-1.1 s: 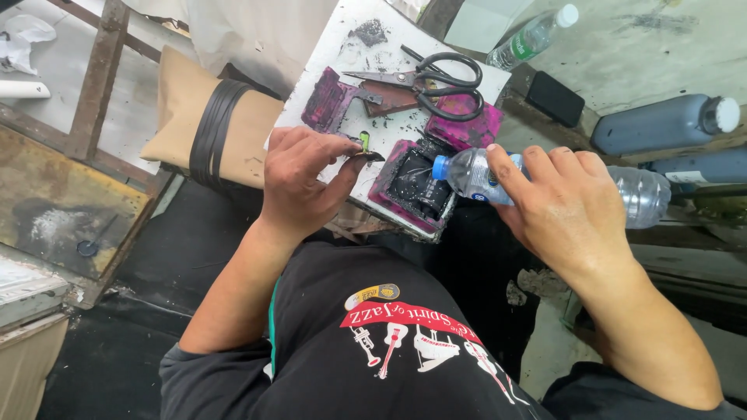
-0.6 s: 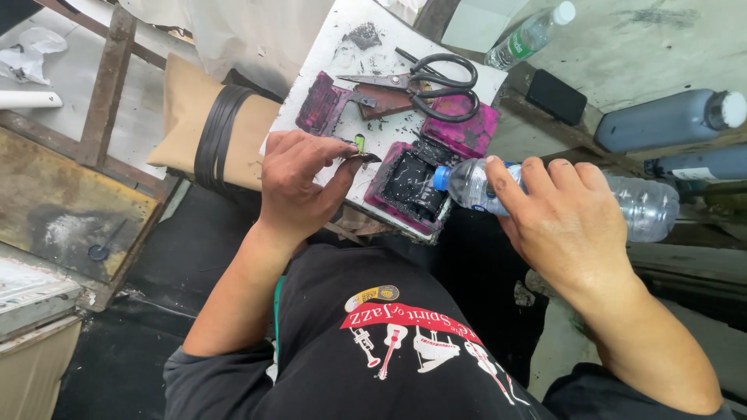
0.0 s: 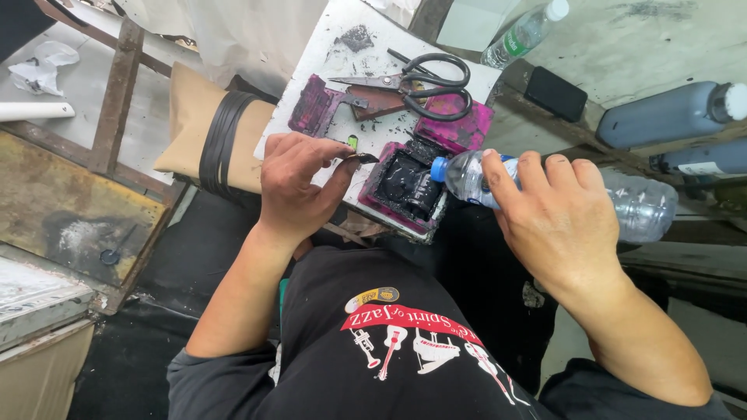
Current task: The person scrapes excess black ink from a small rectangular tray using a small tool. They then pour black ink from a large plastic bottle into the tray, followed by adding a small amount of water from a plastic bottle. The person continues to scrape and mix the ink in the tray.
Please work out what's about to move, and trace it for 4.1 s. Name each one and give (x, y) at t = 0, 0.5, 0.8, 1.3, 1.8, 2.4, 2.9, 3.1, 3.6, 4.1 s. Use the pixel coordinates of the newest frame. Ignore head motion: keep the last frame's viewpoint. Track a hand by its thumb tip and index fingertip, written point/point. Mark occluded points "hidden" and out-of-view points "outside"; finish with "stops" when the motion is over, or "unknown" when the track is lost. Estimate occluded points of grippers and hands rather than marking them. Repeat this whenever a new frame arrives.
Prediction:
clear water bottle with blue cap: (556, 190) (514, 197) (548, 191) (567, 87) (564, 42) stops
small ink-stained scraper tool: (358, 157) (365, 158) (373, 156) (375, 169) (369, 172) (434, 162) (426, 166) (408, 174) (419, 182) (410, 184)
left hand: (353, 155)/(347, 157) (356, 159)/(358, 154) (362, 156)/(365, 150) (368, 168)/(367, 167) (361, 173)/(360, 171) (418, 161)/(419, 162) (383, 168)/(386, 155) (332, 181)/(327, 162) (270, 234)/(261, 220) (265, 288)/(254, 279)
right hand: (513, 186)/(492, 157) (479, 206)/(490, 164) (521, 208)/(564, 162) (557, 85)/(594, 77) (555, 45)/(594, 31) (458, 178)/(457, 149) (442, 164)/(447, 162) (427, 173)/(429, 173) (428, 178)/(433, 179) (416, 180)/(420, 183)

